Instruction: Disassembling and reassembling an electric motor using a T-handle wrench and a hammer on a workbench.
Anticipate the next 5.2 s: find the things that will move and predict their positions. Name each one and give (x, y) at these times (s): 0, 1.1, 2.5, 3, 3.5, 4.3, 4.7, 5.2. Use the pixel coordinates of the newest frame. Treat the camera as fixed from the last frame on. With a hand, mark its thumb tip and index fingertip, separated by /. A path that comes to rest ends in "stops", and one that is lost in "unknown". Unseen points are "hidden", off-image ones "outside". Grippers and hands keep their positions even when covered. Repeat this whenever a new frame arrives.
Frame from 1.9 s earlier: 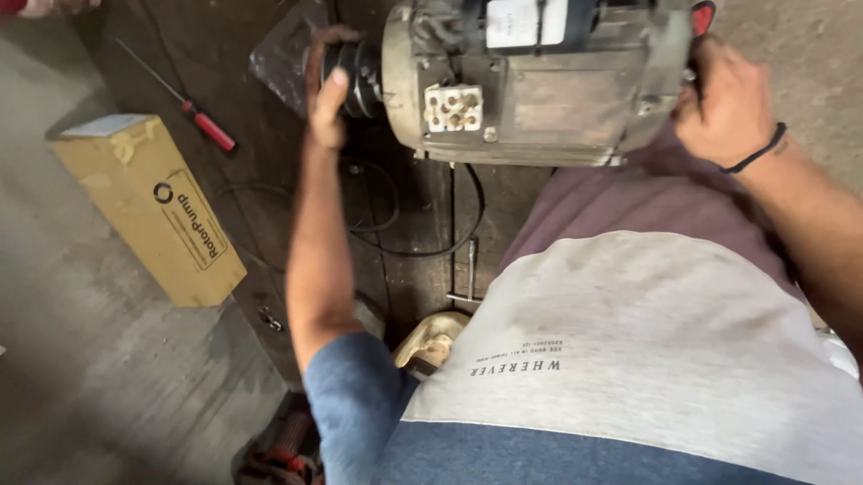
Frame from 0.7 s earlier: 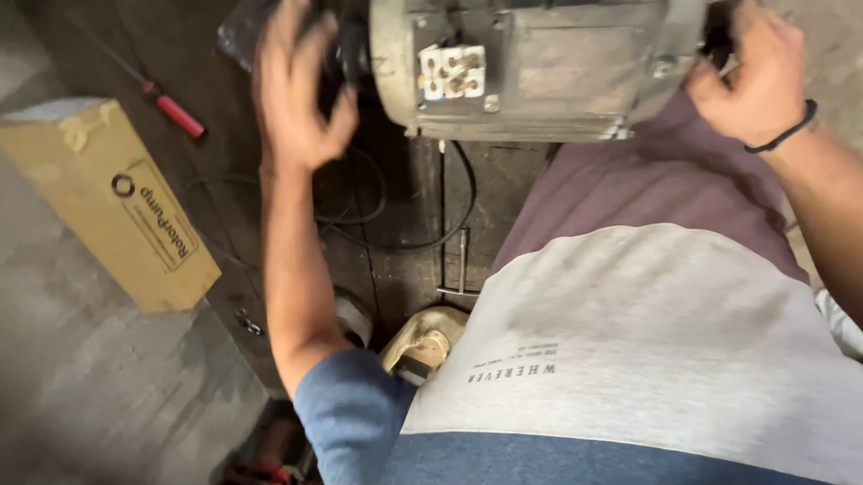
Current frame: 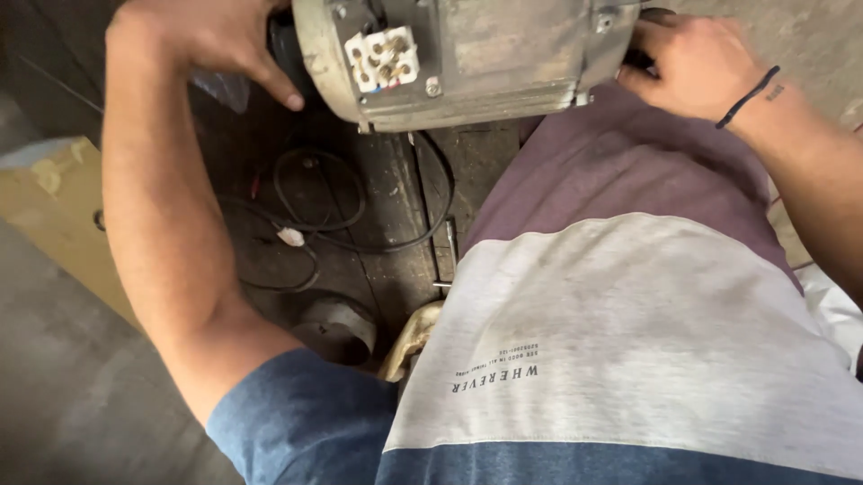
grey electric motor with black pulley: (458, 47) (400, 54) (464, 70) (450, 77) (436, 59) (414, 49) (529, 33) (510, 57)
steel hammer with dark handle: hidden hidden hidden hidden outside (764, 120) (720, 99) (755, 120)
left hand: (297, 108)/(326, 4) (250, 70)/(280, 11) (303, 27)/(336, 61) (250, 79)/(271, 54) (247, 90)/(246, 41) (224, 36)/(242, 22) (403, 26)/outside (632, 51)/outside
right hand: (620, 69)/(637, 47) (696, 123)/(692, 116) unknown

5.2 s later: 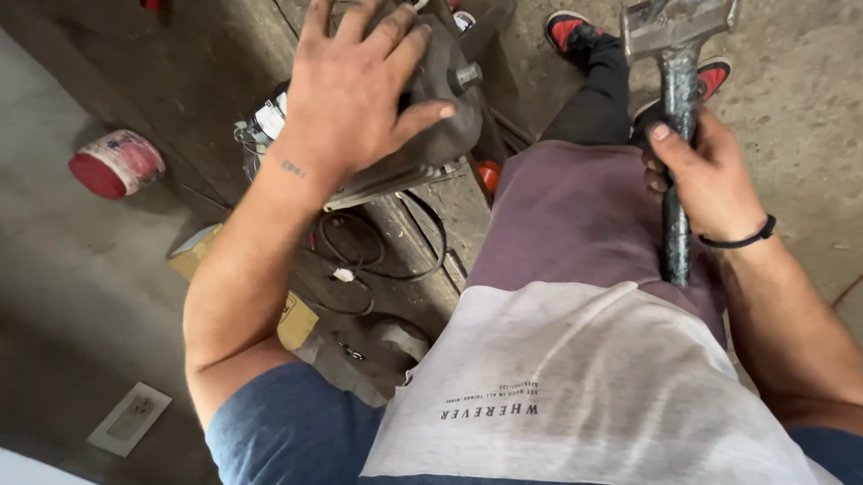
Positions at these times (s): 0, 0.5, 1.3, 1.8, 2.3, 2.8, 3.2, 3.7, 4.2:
grey electric motor with black pulley: (398, 128) (367, 117) (367, 113) (369, 109) (369, 113) (377, 109) (373, 118) (368, 107) (369, 116)
steel hammer with dark handle: (678, 115) (639, 91) (510, 107) (492, 122) (544, 125) (604, 116) (626, 125) (573, 147) (612, 154)
left hand: (454, 113)/(423, 34) (179, 117)/(184, 113) (252, 132)/(267, 135) (250, 138)/(261, 128) (252, 170)/(252, 156) (249, 152)/(270, 148) (234, 186)/(246, 181) (243, 144)/(276, 135) (244, 146)/(270, 126)
right hand: (653, 128)/(655, 127) (636, 77)/(620, 95) (502, 113)/(502, 125) (492, 117)/(498, 135) (534, 92)/(531, 122) (604, 78)/(586, 114) (629, 80)/(607, 114) (562, 111)/(558, 133) (616, 99)/(599, 129)

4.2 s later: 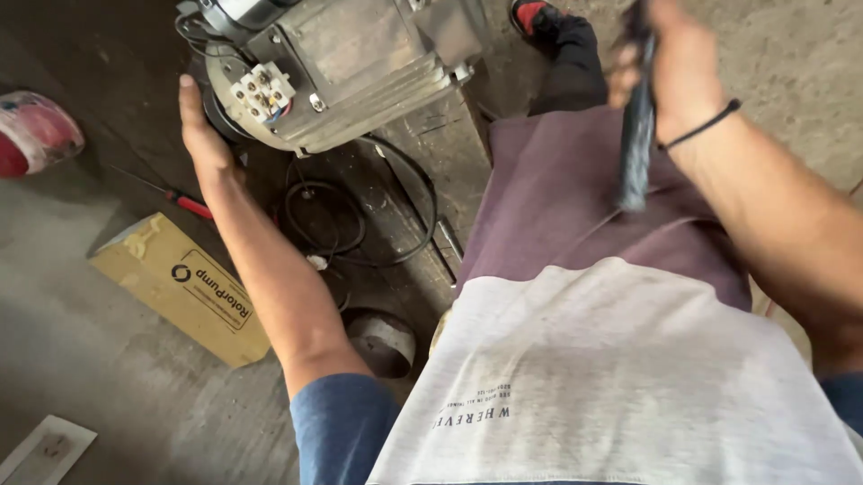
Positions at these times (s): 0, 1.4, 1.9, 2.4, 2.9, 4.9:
grey electric motor with black pulley: (344, 57) (348, 59) (342, 58) (341, 63) (344, 64) (370, 58)
steel hammer with dark handle: (641, 67) (699, 95) (688, 89) (617, 76) (706, 72) (687, 88)
left hand: (188, 79)/(221, 63) (193, 128)/(193, 108) (212, 102)/(184, 81) (161, 92)/(203, 56) (204, 135)/(200, 126) (278, 30)/(286, 40)
right hand: outside/(625, 40) (695, 73)/(683, 98) (681, 65)/(680, 87) (639, 2)/(618, 56) (699, 40)/(681, 70) (673, 84)/(670, 102)

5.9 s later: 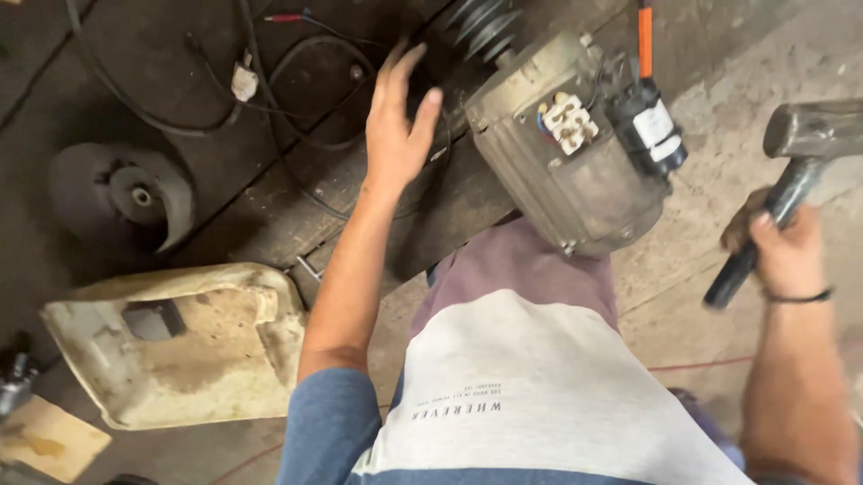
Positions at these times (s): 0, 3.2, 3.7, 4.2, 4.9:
grey electric motor with black pulley: (566, 145) (579, 145) (564, 135) (551, 127) (523, 131)
steel hammer with dark handle: (782, 199) hidden hidden hidden outside
left hand: (437, 89)/(421, 45) outside/(490, 24) unknown
right hand: (751, 212)/(747, 208) outside (692, 99)/(686, 99) (611, 193)/(619, 167) (631, 41)/(645, 58)

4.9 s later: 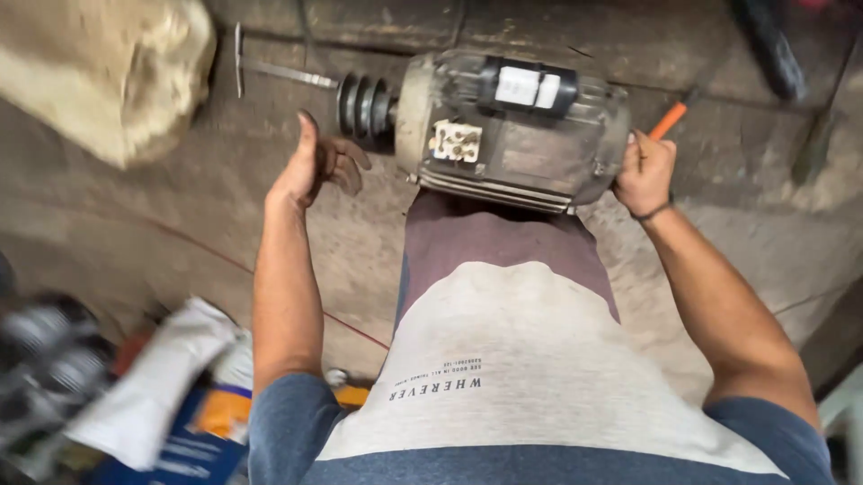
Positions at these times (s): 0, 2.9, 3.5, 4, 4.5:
steel hammer with dark handle: (766, 40) (752, 114) (719, 291) (651, 250) (651, 265)
left hand: (300, 107)/(349, 170) (377, 61)/(349, 88) (355, 104)/(366, 68) (355, 102)/(365, 73) (370, 62)/(369, 99)
right hand: (629, 139)/(625, 162) (719, 129)/(773, 112) (694, 308)/(668, 293) (627, 282)/(639, 281) (628, 286)/(616, 281)

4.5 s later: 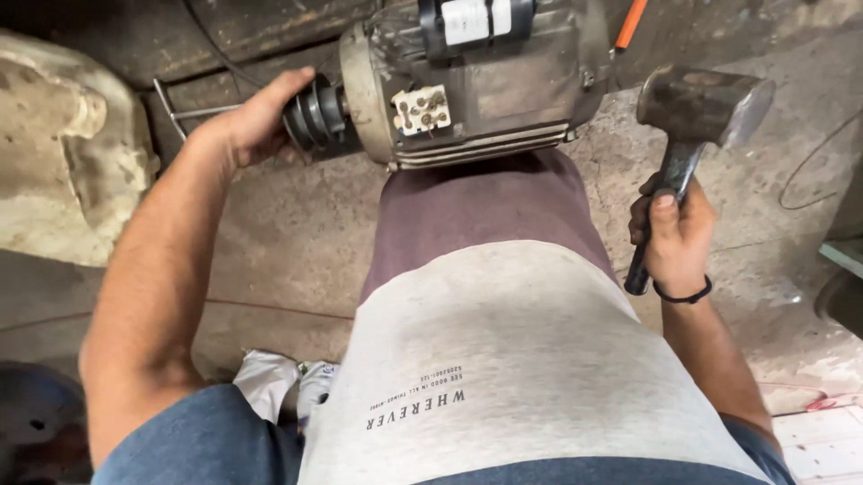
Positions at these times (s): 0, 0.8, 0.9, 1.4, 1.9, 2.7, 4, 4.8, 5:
grey electric motor with black pulley: (472, 78) (482, 83) (479, 82) (477, 92) (460, 100) (452, 101) (474, 99) (439, 105) (425, 100)
steel hammer with dark handle: (677, 164) (686, 150) (686, 147) (683, 152) (675, 152) (728, 141) (675, 150) (653, 166) (695, 165)
left hand: (306, 73)/(321, 111) (301, 65)/(305, 86) (292, 58)/(311, 89) (291, 78)/(287, 86) (282, 102)/(279, 93) (311, 149)/(281, 81) (291, 61)/(301, 95) (285, 110)/(274, 79) (267, 66)/(303, 106)
right hand: (663, 198)/(646, 196) (667, 174)/(662, 177) (667, 173)/(664, 175) (659, 170)/(663, 175) (654, 172)/(653, 178) (722, 110)/(705, 124) (661, 158)/(663, 175) (645, 168)/(641, 183) (704, 155)/(676, 166)

